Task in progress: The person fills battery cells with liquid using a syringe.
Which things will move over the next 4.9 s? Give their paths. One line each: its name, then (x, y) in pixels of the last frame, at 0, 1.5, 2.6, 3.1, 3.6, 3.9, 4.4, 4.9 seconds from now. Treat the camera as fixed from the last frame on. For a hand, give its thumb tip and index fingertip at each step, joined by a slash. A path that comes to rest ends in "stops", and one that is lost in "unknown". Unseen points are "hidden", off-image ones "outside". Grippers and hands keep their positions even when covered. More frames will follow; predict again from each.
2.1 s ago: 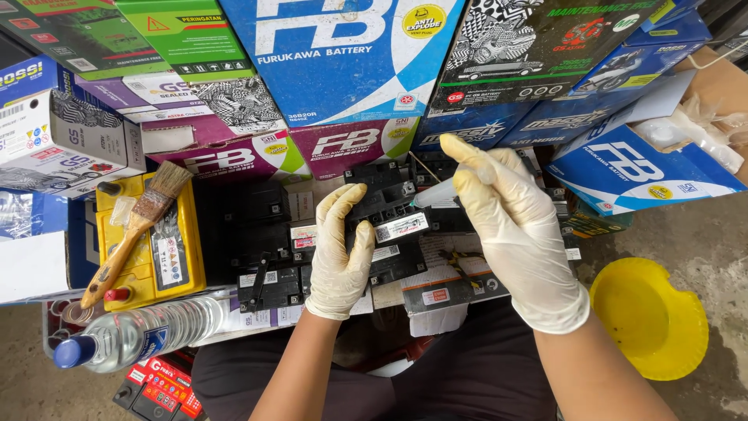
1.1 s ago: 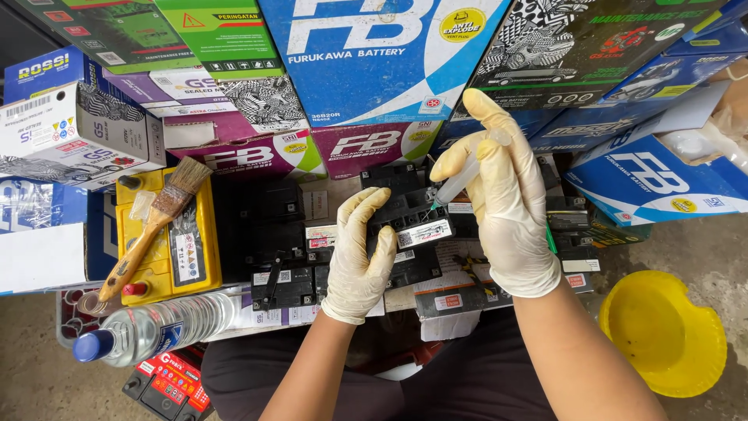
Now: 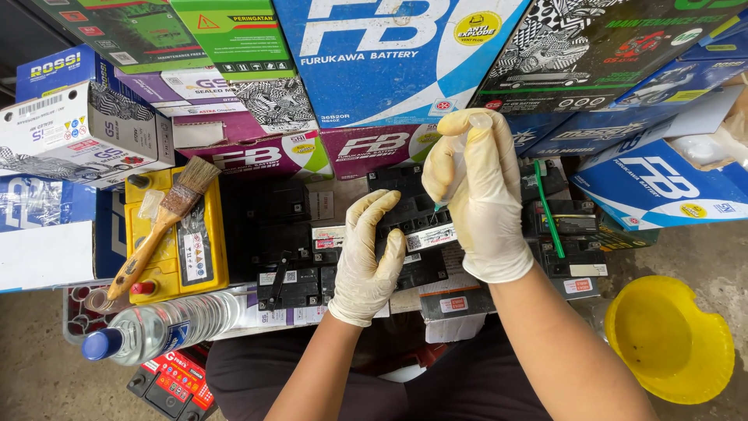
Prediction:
clear plastic syringe with green tip: (459, 170) (672, 360) (662, 352) (663, 343) (650, 337) (650, 336) (646, 335) (645, 333)
left hand: (396, 232)/(393, 196) (653, 384)/(665, 372) (644, 357)/(637, 352) (654, 351)/(626, 345) (644, 350)/(617, 348) (643, 346)/(614, 345) (636, 345)/(611, 344) (635, 344)/(612, 344)
right hand: (477, 126)/(447, 136) (649, 393)/(671, 365) (650, 357)/(649, 341) (650, 349)/(646, 335) (638, 352)/(632, 341) (641, 355)/(638, 356) (637, 349)/(638, 346) (627, 346)/(632, 339)

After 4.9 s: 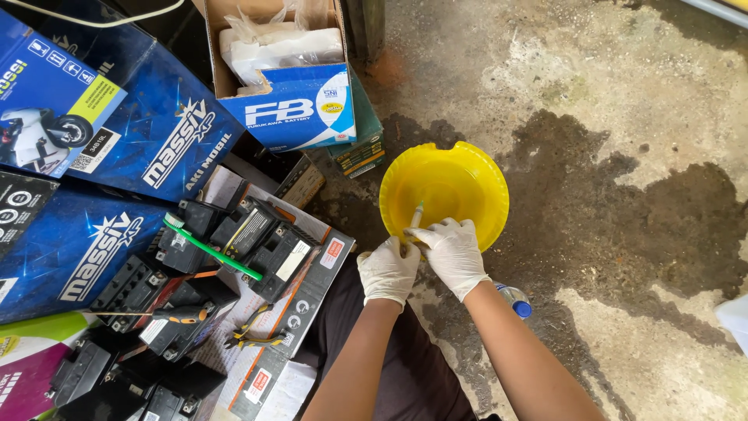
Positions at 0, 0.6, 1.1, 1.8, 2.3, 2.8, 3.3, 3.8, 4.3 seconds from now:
left hand: (411, 245)/(402, 261) (411, 244)/(403, 261) (413, 246)/(404, 260) (412, 248)/(404, 264) (411, 250)/(403, 265) (409, 253)/(403, 268) (408, 256)/(402, 271) stops

